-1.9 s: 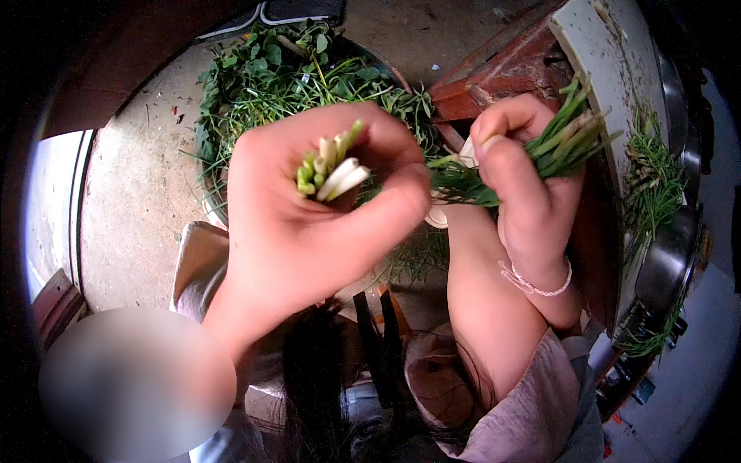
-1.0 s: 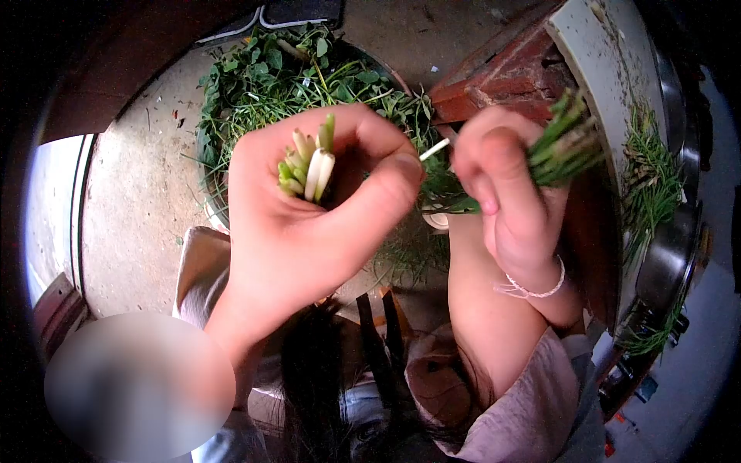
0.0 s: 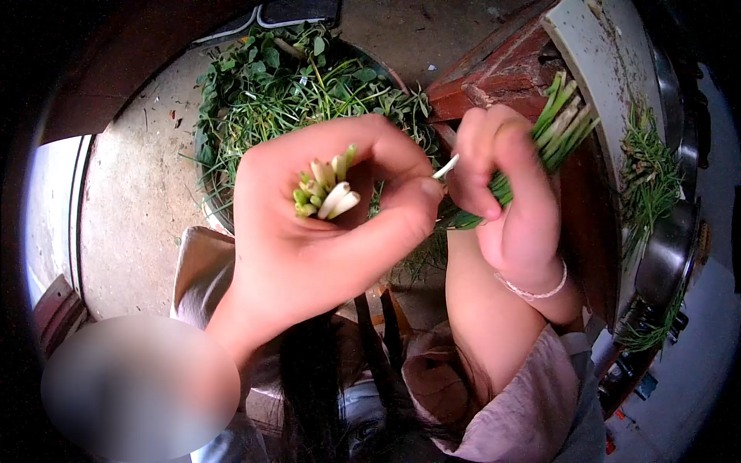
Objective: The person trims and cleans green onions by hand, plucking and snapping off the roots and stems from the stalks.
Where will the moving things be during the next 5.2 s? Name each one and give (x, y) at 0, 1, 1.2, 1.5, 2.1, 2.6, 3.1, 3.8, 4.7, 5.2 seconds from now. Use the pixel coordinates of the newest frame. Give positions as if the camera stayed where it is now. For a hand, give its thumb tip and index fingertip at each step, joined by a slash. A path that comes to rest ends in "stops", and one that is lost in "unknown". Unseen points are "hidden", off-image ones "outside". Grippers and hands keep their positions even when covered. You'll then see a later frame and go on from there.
bunch of trimmed green onions: (324, 191) (321, 183) (336, 191) (349, 198) (326, 192) (333, 234) (326, 208) (336, 208) (354, 148) (323, 145)
bunch of untrimmed green onions: (549, 139) (548, 160) (545, 160) (520, 180) (565, 173) (611, 209) (561, 197) (573, 174) (553, 124) (501, 142)
left hand: (425, 194)/(403, 197) (419, 190)/(405, 201) (421, 191)/(412, 206) (428, 208)/(417, 220) (424, 206)/(406, 211) (420, 223)/(403, 221) (429, 209)/(415, 209) (431, 215)/(421, 218) (413, 128)/(455, 148) (378, 89)/(440, 98)
right hand: (509, 126)/(475, 148) (463, 179)/(449, 155) (460, 182)/(452, 165) (541, 138)/(510, 150) (483, 187)/(465, 161) (569, 173)/(530, 202) (471, 189)/(462, 177) (492, 155)/(471, 180) (515, 93)/(495, 131) (462, 129)/(461, 132)

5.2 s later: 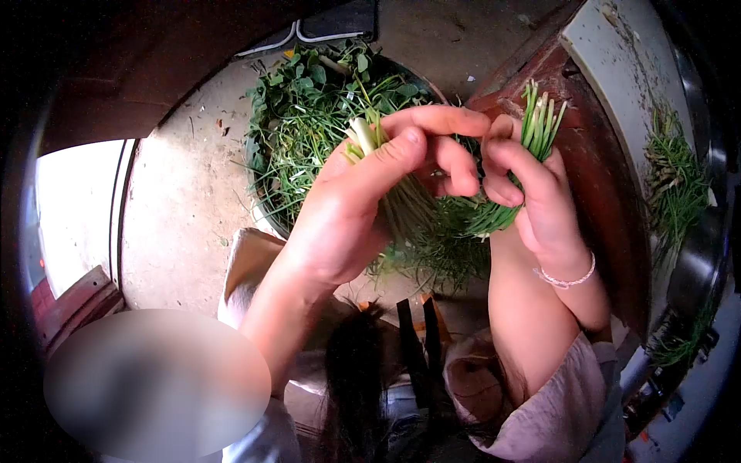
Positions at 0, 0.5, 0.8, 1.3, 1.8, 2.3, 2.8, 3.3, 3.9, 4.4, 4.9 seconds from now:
bunch of trimmed green onions: (376, 162) (363, 162) (397, 168) (385, 166) (354, 169) (248, 164) (329, 181) (364, 216) (361, 192) (359, 199) (330, 167)
bunch of untrimmed green onions: (529, 156) (504, 187) (495, 185) (530, 168) (527, 170) (548, 157) (526, 164) (531, 174) (552, 184) (545, 180) (533, 160)
left hand: (419, 119)/(472, 120) (441, 142)/(447, 130) (471, 178)/(465, 168) (451, 156)/(448, 161) (414, 142)/(409, 150) (290, 128)/(290, 133) (412, 162)/(403, 159) (407, 150)/(403, 138) (472, 188)/(466, 165) (453, 171)/(452, 165) (397, 148)/(395, 73)
right hand: (495, 145)/(494, 147) (471, 249)/(467, 213) (455, 234)/(440, 186) (496, 163)/(473, 156) (542, 117)/(502, 129) (546, 128)/(533, 114) (450, 178)/(456, 135) (464, 180)/(470, 178) (500, 189)/(490, 163) (501, 178)/(483, 181) (486, 158)/(468, 155)

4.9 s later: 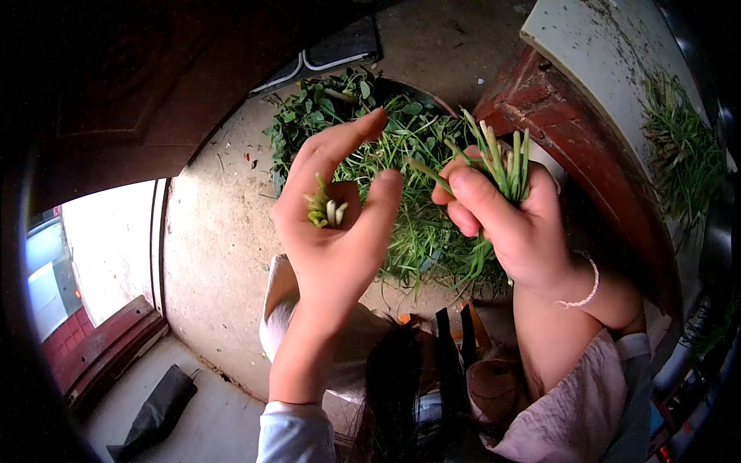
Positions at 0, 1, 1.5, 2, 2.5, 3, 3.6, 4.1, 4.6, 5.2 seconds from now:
bunch of trimmed green onions: (325, 207) (357, 212) (350, 213) (311, 197) (289, 208) (323, 213) (349, 226) (361, 224) (376, 234) (345, 230)
bunch of untrimmed green onions: (505, 171) (513, 174) (480, 193) (498, 177) (511, 156) (492, 197) (489, 189) (501, 183) (487, 193) (495, 187)
left hand: (381, 181)/(364, 117) (285, 143)/(350, 102) (430, 189)/(430, 172) (372, 157)/(374, 150) (218, 169)/(238, 169) (386, 174)/(386, 181) (434, 217)/(429, 186) (407, 191)/(401, 200) (404, 216)/(396, 212) (433, 214)/(411, 195)
right hand: (456, 179)/(444, 178) (496, 160)/(462, 166) (440, 206)/(414, 202) (459, 180)/(425, 178) (515, 112)/(494, 124) (427, 202)/(438, 189) (440, 197)/(433, 207) (449, 191)/(453, 202) (427, 205)/(433, 195) (441, 194)/(440, 198)

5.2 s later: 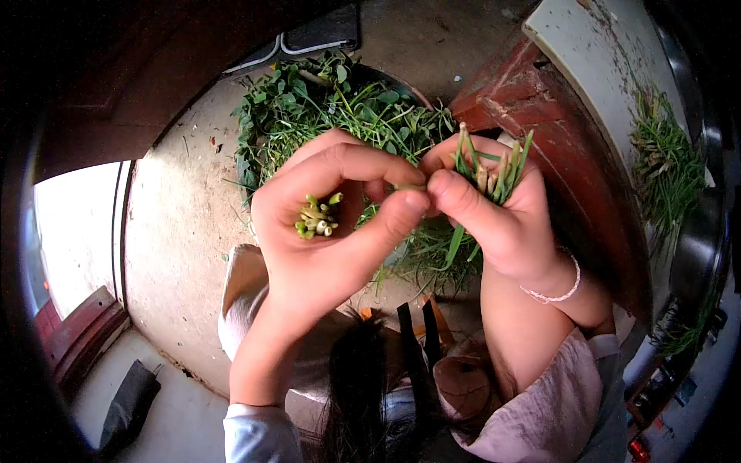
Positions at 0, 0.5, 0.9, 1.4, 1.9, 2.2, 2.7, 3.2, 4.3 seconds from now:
bunch of trimmed green onions: (317, 216) (315, 206) (319, 203) (332, 200) (343, 206) (272, 166) (367, 178) (294, 150) (287, 165)
bunch of untrimmed green onions: (489, 177) (503, 191) (502, 195) (498, 189) (492, 178) (496, 176) (481, 176) (484, 177) (561, 151)
left hand: (420, 202)/(395, 180) (402, 190)/(398, 182) (402, 187)/(402, 182) (402, 176)/(408, 170) (395, 180)/(396, 181) (323, 131)/(322, 143) (424, 164)/(433, 124) (334, 121)/(358, 122) (306, 119)/(325, 114)
right hand: (429, 180)/(427, 185) (428, 193)/(446, 212) (435, 192)/(437, 189) (428, 189)/(443, 202) (428, 186)/(446, 215) (447, 181)/(438, 202) (417, 185)/(409, 180) (460, 163)/(429, 152) (546, 109)/(509, 122)

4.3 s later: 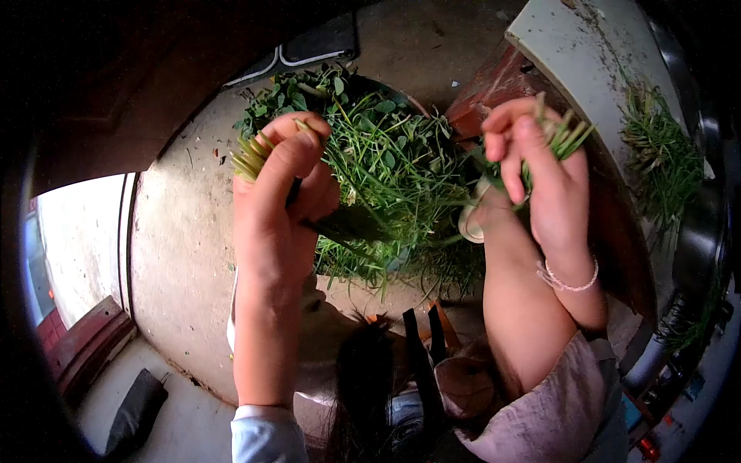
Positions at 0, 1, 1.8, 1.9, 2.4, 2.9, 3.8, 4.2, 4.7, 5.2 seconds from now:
bunch of trimmed green onions: (284, 179) (281, 158) (293, 166) (296, 165) (257, 158) (218, 198) (420, 227) (394, 214) (313, 196) (244, 249)
bunch of untrimmed green onions: (546, 153) (523, 186) (493, 179) (505, 173) (487, 166) (494, 159) (522, 192) (486, 197) hidden hidden
left hand: (299, 136)/(317, 130) (326, 129)/(317, 119) (368, 139)/(373, 141) (371, 138)/(379, 142) (325, 120)/(328, 124) (167, 135)/(182, 115) (437, 241)/(436, 231) (402, 227)/(400, 210) (303, 136)/(305, 108) (233, 298)/(235, 282)
right hand: (529, 112)/(495, 128) (522, 130)/(448, 122) (493, 135)/(457, 148) (474, 137)/(455, 168) (460, 125)/(432, 151) (488, 101)/(450, 124) (520, 133)/(473, 153) (461, 174)/(423, 164) (524, 192)/(523, 180) (495, 135)/(506, 117)

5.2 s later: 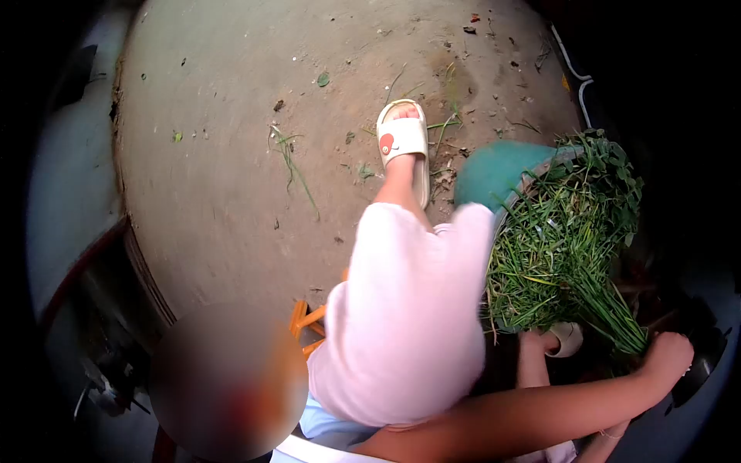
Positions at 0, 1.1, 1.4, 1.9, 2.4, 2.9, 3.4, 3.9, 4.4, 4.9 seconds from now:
bunch of trimmed green onions: (611, 317) outside outside outside outside outside outside outside outside outside
left hand: (621, 381)/(626, 371) outside outside outside outside outside outside outside outside outside
right hand: (629, 375)/(630, 368) outside outside outside outside outside outside outside outside outside

